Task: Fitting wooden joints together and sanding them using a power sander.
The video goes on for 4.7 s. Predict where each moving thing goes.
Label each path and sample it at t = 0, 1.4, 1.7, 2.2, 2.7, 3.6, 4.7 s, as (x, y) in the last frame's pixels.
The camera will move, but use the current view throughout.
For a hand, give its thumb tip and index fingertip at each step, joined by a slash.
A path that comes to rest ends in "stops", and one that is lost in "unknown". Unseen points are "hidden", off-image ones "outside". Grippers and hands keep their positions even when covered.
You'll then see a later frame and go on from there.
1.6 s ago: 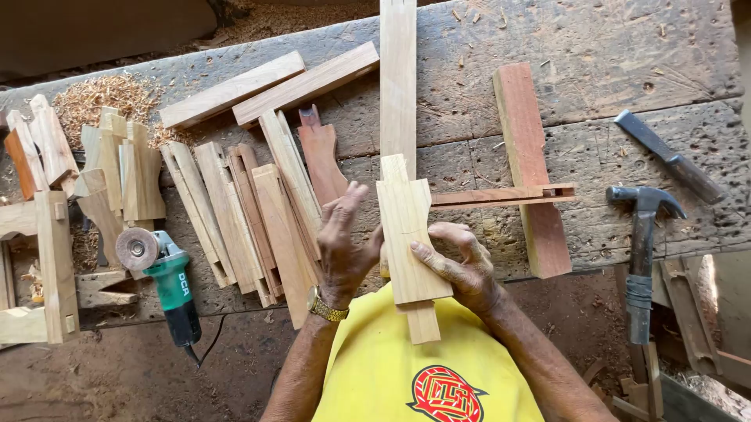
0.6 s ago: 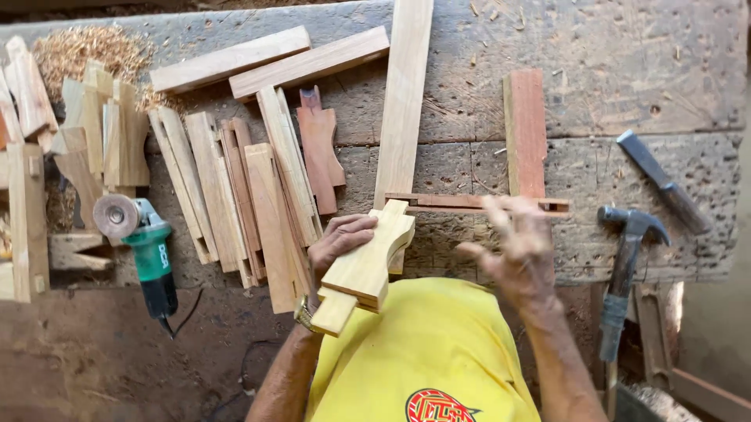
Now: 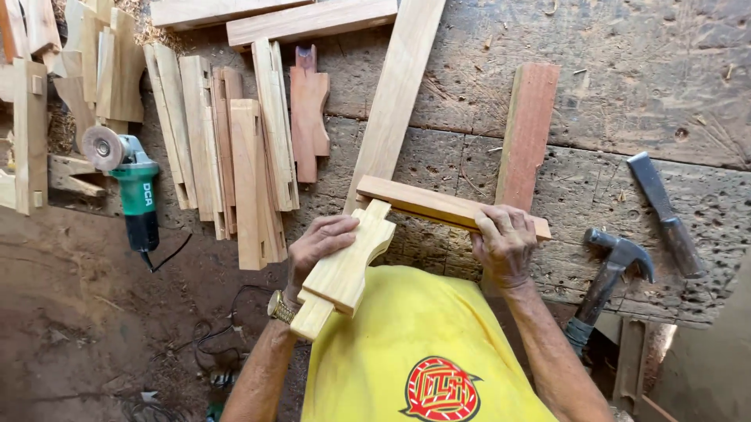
pale curved wooden piece with tenons: (349, 263) (346, 192) (347, 195) (371, 174) (381, 195) (375, 196) (386, 188)
reddish grooved wooden rail with mortises: (452, 209) (435, 208) (437, 206) (437, 196) (473, 209) (476, 210) (477, 202)
left hand: (350, 253)/(357, 239) (343, 200)/(343, 181) (348, 208)/(344, 189) (360, 183)/(376, 163) (383, 208)/(376, 193) (417, 220)/(398, 187) (403, 164)/(382, 182)
right hand: (472, 220)/(476, 216) (471, 217)/(476, 206) (470, 216)/(476, 204) (468, 217)/(472, 200) (426, 200)/(428, 185) (393, 212)/(427, 179) (410, 193)/(414, 174)

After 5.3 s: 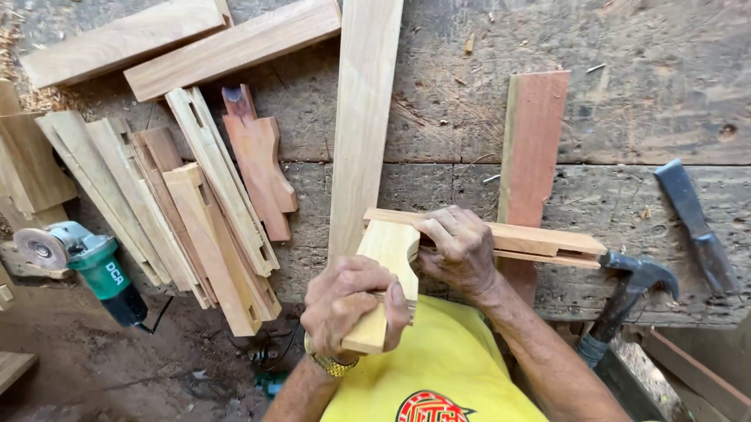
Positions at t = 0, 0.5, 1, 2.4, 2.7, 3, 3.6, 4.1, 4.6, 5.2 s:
pale curved wooden piece with tenons: (385, 267) (387, 272) (387, 283) (385, 283) (388, 286) (391, 288) (388, 273) stops
left hand: (396, 281)/(385, 307) (386, 273)/(376, 297) (376, 272)/(366, 290) (418, 294)/(359, 276) (428, 289)/(363, 271) (425, 294)/(369, 280) (424, 284)/(369, 273) (422, 274)/(372, 265) (426, 277)/(371, 266) (420, 281)/(369, 270)
right hand: (414, 234)/(418, 228) (412, 233)/(417, 223) (409, 239)/(420, 224) (417, 228)/(427, 209) (419, 235)/(424, 226) (418, 233)/(422, 221) stops

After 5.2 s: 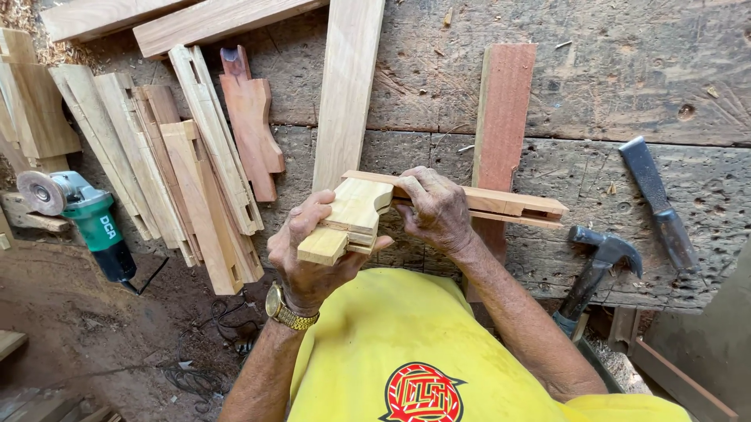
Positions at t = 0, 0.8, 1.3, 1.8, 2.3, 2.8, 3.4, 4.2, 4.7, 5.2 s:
pale curved wooden piece with tenons: (351, 216) (348, 214) (352, 217) (353, 215) (355, 214) (356, 215) (354, 218) (372, 229) (365, 228) (388, 189)
reddish grooved wooden rail with mortises: (465, 199) (468, 198) (470, 197) (470, 198) (472, 196) (471, 197) (468, 197) (473, 212) (461, 213) (471, 193)
left hand: (380, 229)/(331, 213) (396, 241)/(322, 193) (382, 249)/(327, 214) (380, 241)/(327, 211) (359, 240)/(324, 214) (356, 244)/(324, 216) (347, 286)/(301, 196) (383, 247)/(309, 203) (370, 243)/(323, 195) (373, 204)/(373, 158)
right hand: (399, 204)/(394, 185) (400, 203)/(398, 184) (393, 200)/(399, 179) (397, 204)/(399, 185) (395, 206)/(399, 175) (392, 205)/(400, 179) (394, 207)/(397, 182) (527, 237)/(577, 178) (465, 237)/(498, 192) (439, 194)/(452, 179)

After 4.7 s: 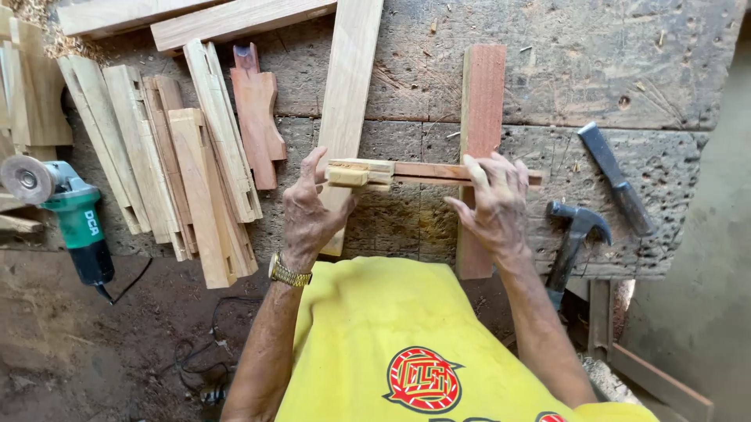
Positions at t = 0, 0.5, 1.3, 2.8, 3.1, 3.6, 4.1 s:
pale curved wooden piece with tenons: (358, 175) (375, 151) (377, 106) (366, 172) (358, 165) (348, 171) (257, 168)
reddish grooved wooden rail with mortises: (437, 173) (443, 166) (447, 172) (456, 169) (456, 170) (453, 174) (459, 169)
left hand: (362, 190)/(324, 142) (363, 163)/(365, 121) (369, 133)/(372, 99) (396, 184)/(367, 155) (396, 173)/(355, 145) (387, 168)/(353, 145) (288, 186)/(244, 132)
right hand: (440, 195)/(465, 154) (416, 171)/(428, 153) (398, 176)/(413, 147) (417, 171)/(421, 156) (419, 175)/(417, 159) (416, 184)/(416, 169) (420, 172)/(419, 151)

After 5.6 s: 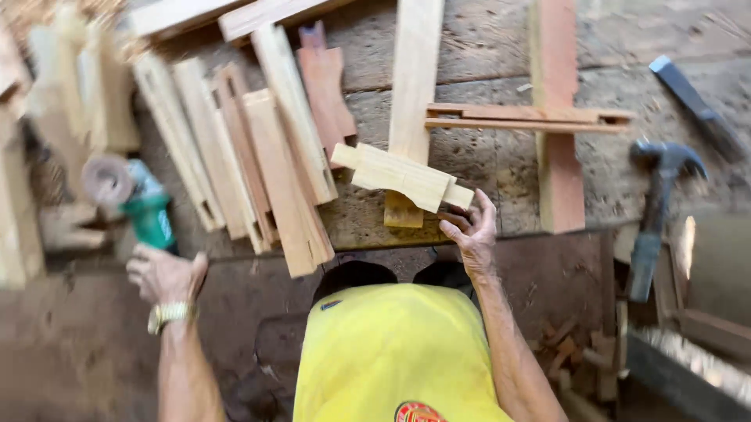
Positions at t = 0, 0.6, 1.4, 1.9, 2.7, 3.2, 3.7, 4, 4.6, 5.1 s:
pale curved wooden piece with tenons: (401, 178) (401, 178) (401, 178) (401, 178) (395, 212) (377, 211) stops
green angle grinder with sanding disc: (148, 218) (243, 263) (586, 392) (540, 367) (491, 310) (471, 281) (451, 269) (455, 271) (457, 270) (439, 262)
left hand: (195, 254)/(140, 251) (251, 330)/(257, 305) (475, 379)/(493, 352) (437, 240)/(448, 166) (414, 229)/(415, 192) (410, 231)/(407, 191) (396, 229)/(407, 196) stops
right hand: (445, 228)/(478, 192) (266, 326)/(278, 245) (565, 374)/(572, 341) (520, 354)/(522, 334) (460, 321)/(485, 302) (450, 298)/(490, 269) (437, 291)/(469, 262) (441, 293)/(479, 260) (444, 290)/(480, 265) (428, 285)/(461, 263)

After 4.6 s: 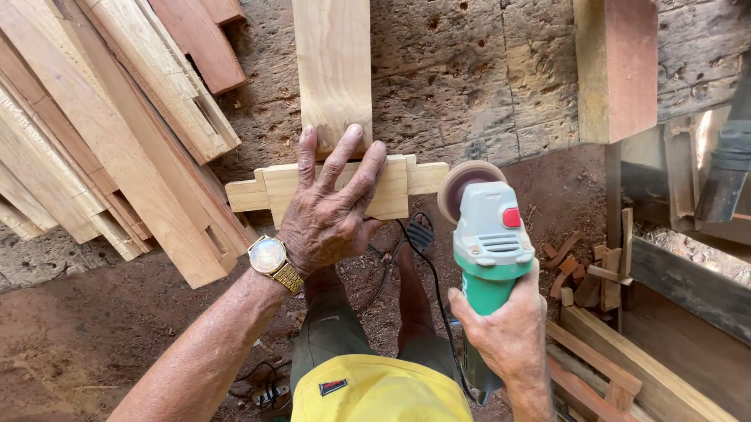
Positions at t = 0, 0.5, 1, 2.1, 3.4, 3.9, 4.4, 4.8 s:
green angle grinder with sanding disc: (490, 281) (462, 273) (488, 275) (468, 245) (505, 285) (473, 272) (481, 276) (488, 276)
right hand: (456, 296)/(503, 252) (433, 292)/(477, 253) (454, 292)/(501, 246) (435, 267)/(484, 224) (465, 301)/(519, 247) (447, 288)/(493, 249) (450, 292)/(495, 252) (455, 292)/(504, 249)

